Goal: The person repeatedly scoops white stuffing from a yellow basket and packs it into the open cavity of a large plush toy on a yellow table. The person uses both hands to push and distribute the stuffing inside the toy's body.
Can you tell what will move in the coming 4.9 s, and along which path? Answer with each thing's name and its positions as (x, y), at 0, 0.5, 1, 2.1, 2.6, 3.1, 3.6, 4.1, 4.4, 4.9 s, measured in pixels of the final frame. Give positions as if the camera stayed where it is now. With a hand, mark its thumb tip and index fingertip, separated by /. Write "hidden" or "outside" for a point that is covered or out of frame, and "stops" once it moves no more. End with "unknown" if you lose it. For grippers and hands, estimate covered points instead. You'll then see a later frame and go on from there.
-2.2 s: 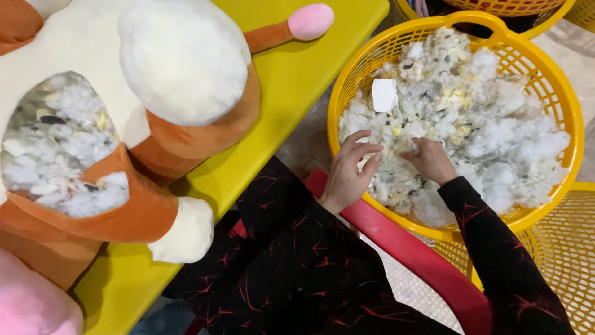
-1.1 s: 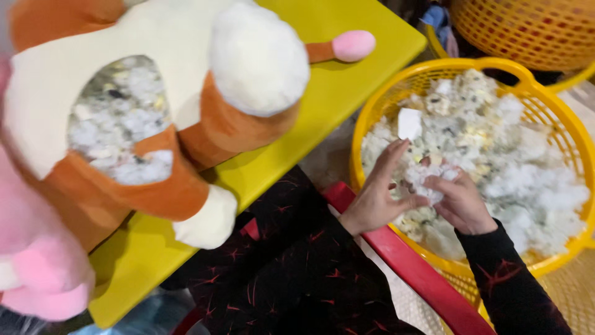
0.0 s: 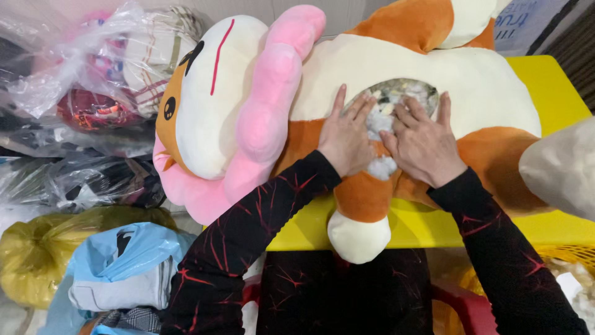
clump of white stuffing: hidden hidden hidden outside outside (412, 95) (391, 102) (399, 108) (402, 97) (397, 99)
left hand: (374, 145)/(365, 110) (362, 127)/(362, 119) (499, 291)/(536, 279) outside outside (411, 126)/(420, 88) (374, 119)/(370, 98) (377, 134)/(381, 110) (386, 131)/(389, 99) (376, 120)/(378, 102)
right hand: (385, 133)/(398, 122) (388, 135)/(403, 128) (562, 324)/(574, 299) outside outside (416, 118)/(415, 96) (409, 124)/(402, 108) (409, 126)/(413, 106) (398, 136)/(402, 95) (406, 112)/(416, 86)

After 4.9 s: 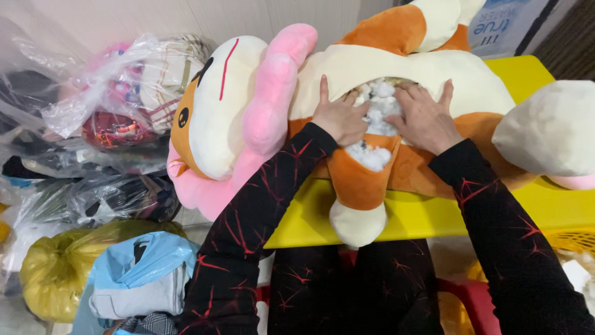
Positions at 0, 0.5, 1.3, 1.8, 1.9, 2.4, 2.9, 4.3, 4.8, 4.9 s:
clump of white stuffing: hidden hidden outside outside outside outside (446, 182) (361, 112) (364, 103) (366, 94)
left hand: (361, 126)/(363, 110) (450, 216)/(481, 202) outside outside outside outside (411, 189)/(437, 166) (351, 147)/(322, 149) (348, 147)/(351, 128) (348, 148)/(355, 111)
right hand: (388, 119)/(397, 95) outside/(591, 257) outside/(535, 328) outside outside outside (457, 206)/(463, 191) (373, 126)/(394, 133) (376, 129)/(379, 98) (373, 133)/(372, 104)

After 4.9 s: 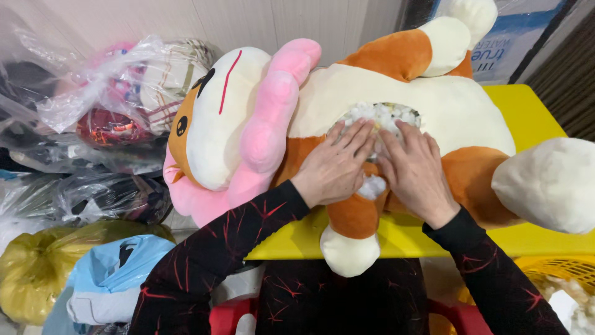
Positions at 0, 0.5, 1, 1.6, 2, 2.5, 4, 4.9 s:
left hand: (358, 175)/(366, 138) (358, 135)/(346, 112) (357, 134)/(354, 133) (372, 132)/(366, 107) (361, 146)/(356, 132) (479, 209)/(506, 194) outside outside
right hand: (385, 163)/(385, 133) (411, 142)/(418, 149) (399, 145)/(400, 127) (407, 135)/(410, 133) (397, 141)/(400, 116) outside/(577, 320) outside outside

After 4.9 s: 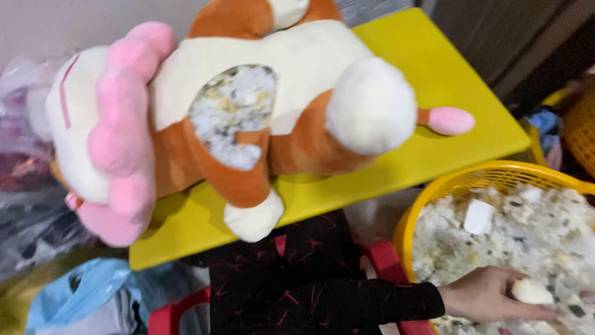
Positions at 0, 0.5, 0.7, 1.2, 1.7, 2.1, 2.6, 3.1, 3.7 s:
clump of white stuffing: (553, 290) (256, 124) (234, 89) (259, 91) (267, 96) (259, 89) (262, 87) (259, 72) (259, 87)
left hand: (534, 312)/(533, 307) (241, 138)/(233, 102) (226, 109)/(194, 60) (267, 138)/(256, 102) (262, 129)/(250, 115) (239, 127)/(246, 98) (258, 112)/(253, 89) (258, 118)/(263, 106) (250, 95)/(196, 22)
right hand: (543, 273)/(540, 248) (277, 141)/(273, 101) (267, 90)/(250, 63) (265, 107)/(253, 77) (276, 105)/(282, 103) (277, 97)/(278, 66) (272, 98)/(280, 92) (285, 85)/(287, 77) (272, 86)/(256, 4)

